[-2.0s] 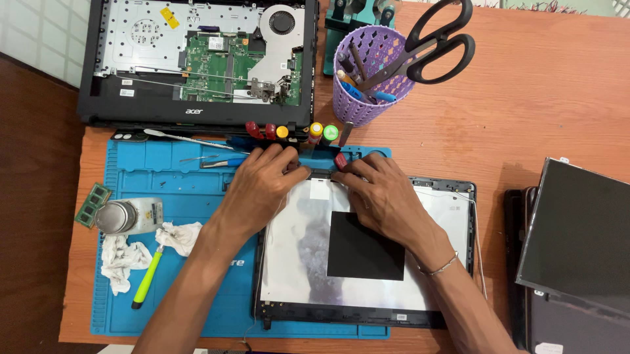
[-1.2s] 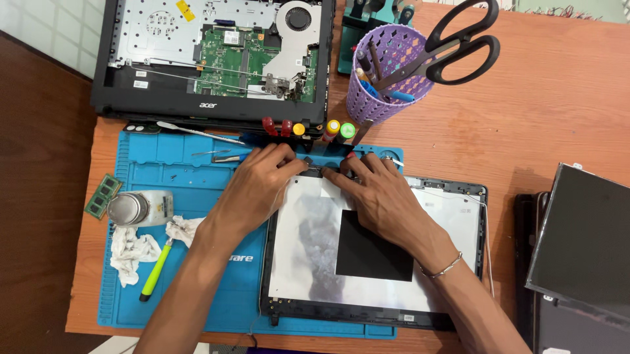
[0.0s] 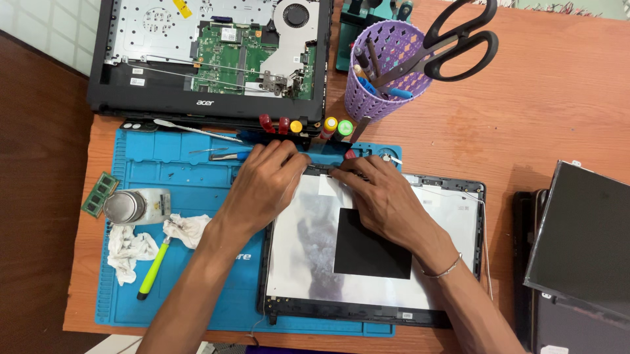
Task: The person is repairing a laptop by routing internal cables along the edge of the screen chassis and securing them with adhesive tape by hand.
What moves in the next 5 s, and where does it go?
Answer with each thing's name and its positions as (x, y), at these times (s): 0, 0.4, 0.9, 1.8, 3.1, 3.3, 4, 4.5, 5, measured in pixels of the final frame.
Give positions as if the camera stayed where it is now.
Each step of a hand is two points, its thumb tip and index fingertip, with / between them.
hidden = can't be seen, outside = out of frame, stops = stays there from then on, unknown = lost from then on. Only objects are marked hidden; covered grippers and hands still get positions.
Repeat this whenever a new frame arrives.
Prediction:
thin gray antenna cable: (268, 241) (269, 241) (268, 241) (268, 240) (272, 239) (272, 239) (278, 237) (279, 234) (273, 232)
left hand: (299, 169)/(303, 162) (291, 185)/(304, 175) (293, 178)/(300, 168) (291, 172)/(301, 161) (298, 169)/(305, 163) (298, 170)/(303, 167) (313, 165)/(305, 162) (308, 163)/(306, 159) (293, 179)/(310, 165)
right hand: (358, 193)/(333, 171) (360, 195)/(330, 170) (357, 197)/(326, 172) (359, 201)/(321, 169) (359, 199)/(326, 171) (358, 200)/(325, 172) (355, 207)/(324, 169) stops

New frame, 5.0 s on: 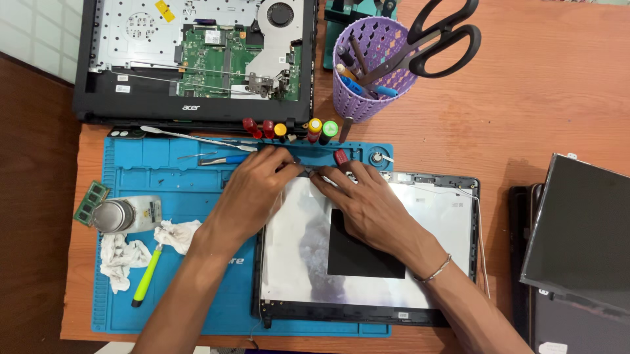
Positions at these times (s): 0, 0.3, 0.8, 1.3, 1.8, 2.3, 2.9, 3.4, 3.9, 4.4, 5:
thin gray antenna cable: (264, 238) (256, 242) (250, 243) (249, 243) (241, 249) (242, 249) (237, 247) (234, 247) (231, 247) (231, 249) (246, 242)
left hand: (282, 183)/(298, 169) (271, 185)/(283, 168) (264, 175)/(273, 161) (254, 180)/(271, 165) (255, 185)/(271, 175) (250, 183)/(265, 166) (248, 174)/(250, 164) (239, 188)/(256, 171) (238, 180)/(253, 168) (239, 187)/(257, 167) (254, 187)/(257, 180)
right hand: (348, 210)/(314, 173) (347, 209)/(313, 173) (344, 203)/(312, 176) (332, 203)/(298, 170) (310, 202)/(295, 174) (310, 202)/(288, 174) (296, 201)/(289, 173) (299, 205)/(275, 173) stops

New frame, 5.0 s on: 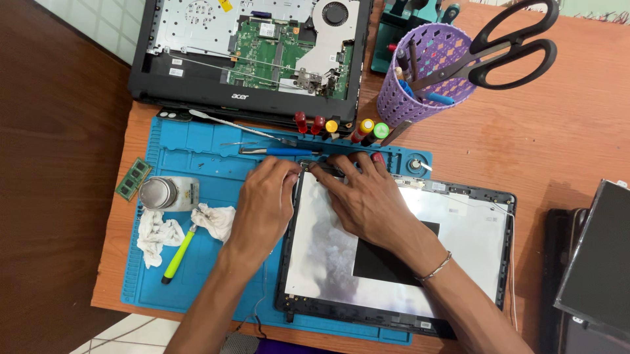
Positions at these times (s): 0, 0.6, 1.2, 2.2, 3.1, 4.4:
thin gray antenna cable: (280, 231) (292, 222) (290, 228) (295, 222) (290, 219) (299, 225)
left hand: (293, 177)/(296, 171) (293, 192)/(298, 175) (285, 178)/(290, 171) (288, 195)/(299, 169) (284, 184)/(297, 163) (294, 205)/(300, 180)

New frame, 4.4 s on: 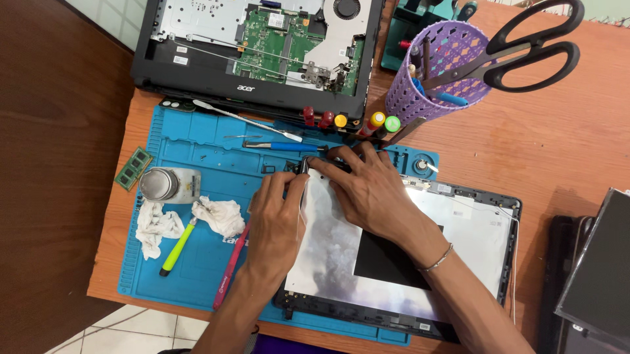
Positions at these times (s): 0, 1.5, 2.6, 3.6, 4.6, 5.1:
black and gold patterned card: (329, 139) (329, 139) (329, 139) (312, 135) (282, 141) (291, 137)
thin gray antenna cable: (300, 221) (295, 229) (295, 235) stops
left hand: (296, 201)/(303, 176) (287, 211)/(296, 185) (284, 217)/(297, 186) stops
right hand: (335, 186)/(312, 159) (342, 198)/(310, 169) (331, 186)/(328, 137) (351, 147)/(356, 141) (319, 147)/(322, 139) (343, 156)/(346, 144)

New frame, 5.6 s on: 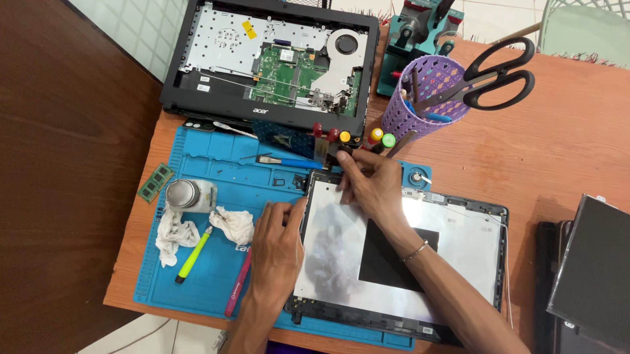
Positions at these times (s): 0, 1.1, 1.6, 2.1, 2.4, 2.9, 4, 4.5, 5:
black and gold patterned card: (295, 141) (282, 145) (277, 150) (269, 164) (269, 170) (261, 167) (258, 166) (261, 163) (273, 165)
left hand: (293, 226)/(304, 199) (292, 229)/(303, 198) (291, 231)/(302, 199) (291, 235)/(299, 204) (289, 241)/(296, 212) (291, 242)/(294, 214) (292, 243)/(295, 216) (291, 242)/(296, 215) (292, 232)/(291, 213)
right hand: (341, 154)/(340, 174) (323, 158)/(326, 183) (315, 158)/(316, 184) (314, 172)/(316, 167) (298, 191)/(307, 170) (298, 172)/(302, 168) (291, 200)/(298, 152) (296, 190)/(296, 149) (316, 174)/(320, 171)

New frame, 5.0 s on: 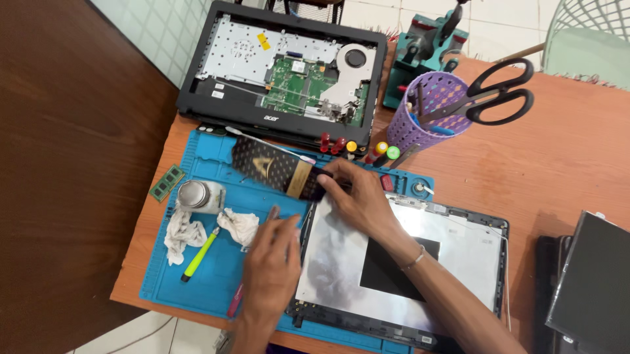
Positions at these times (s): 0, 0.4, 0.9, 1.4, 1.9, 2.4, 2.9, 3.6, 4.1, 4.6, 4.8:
black and gold patterned card: (279, 169) (334, 203) (393, 165) (431, 76) (437, 102) (419, 103) (425, 113) (418, 105) stops
thin gray antenna cable: (302, 251) (302, 251) (302, 251) (302, 251) (302, 251) (302, 251) (302, 251) (302, 251) (310, 240) stops
purple perforated cup holding scissors and pens: (430, 111) (430, 111) (430, 111) (430, 111) (430, 111) (425, 121) (429, 126) (433, 121) stops
left hand: (295, 235)/(295, 216) (288, 192)/(283, 174) (346, 176)/(343, 155) (378, 75)/(379, 76) (411, 102)/(392, 116) (391, 69)/(379, 94) (407, 89)/(390, 104) (313, 175)/(310, 163) (311, 211)/(306, 200) (305, 214)/(303, 207) (305, 220)/(301, 209)
right hand: (321, 179)/(324, 176) (378, 193)/(375, 190) (422, 191)/(416, 191) (437, 165)/(427, 168) (438, 164)/(434, 163) (401, 159)/(435, 115) (394, 161)/(422, 123) (423, 181)/(438, 164) (347, 206)/(348, 188) (327, 206)/(324, 184) (329, 208)/(320, 183)

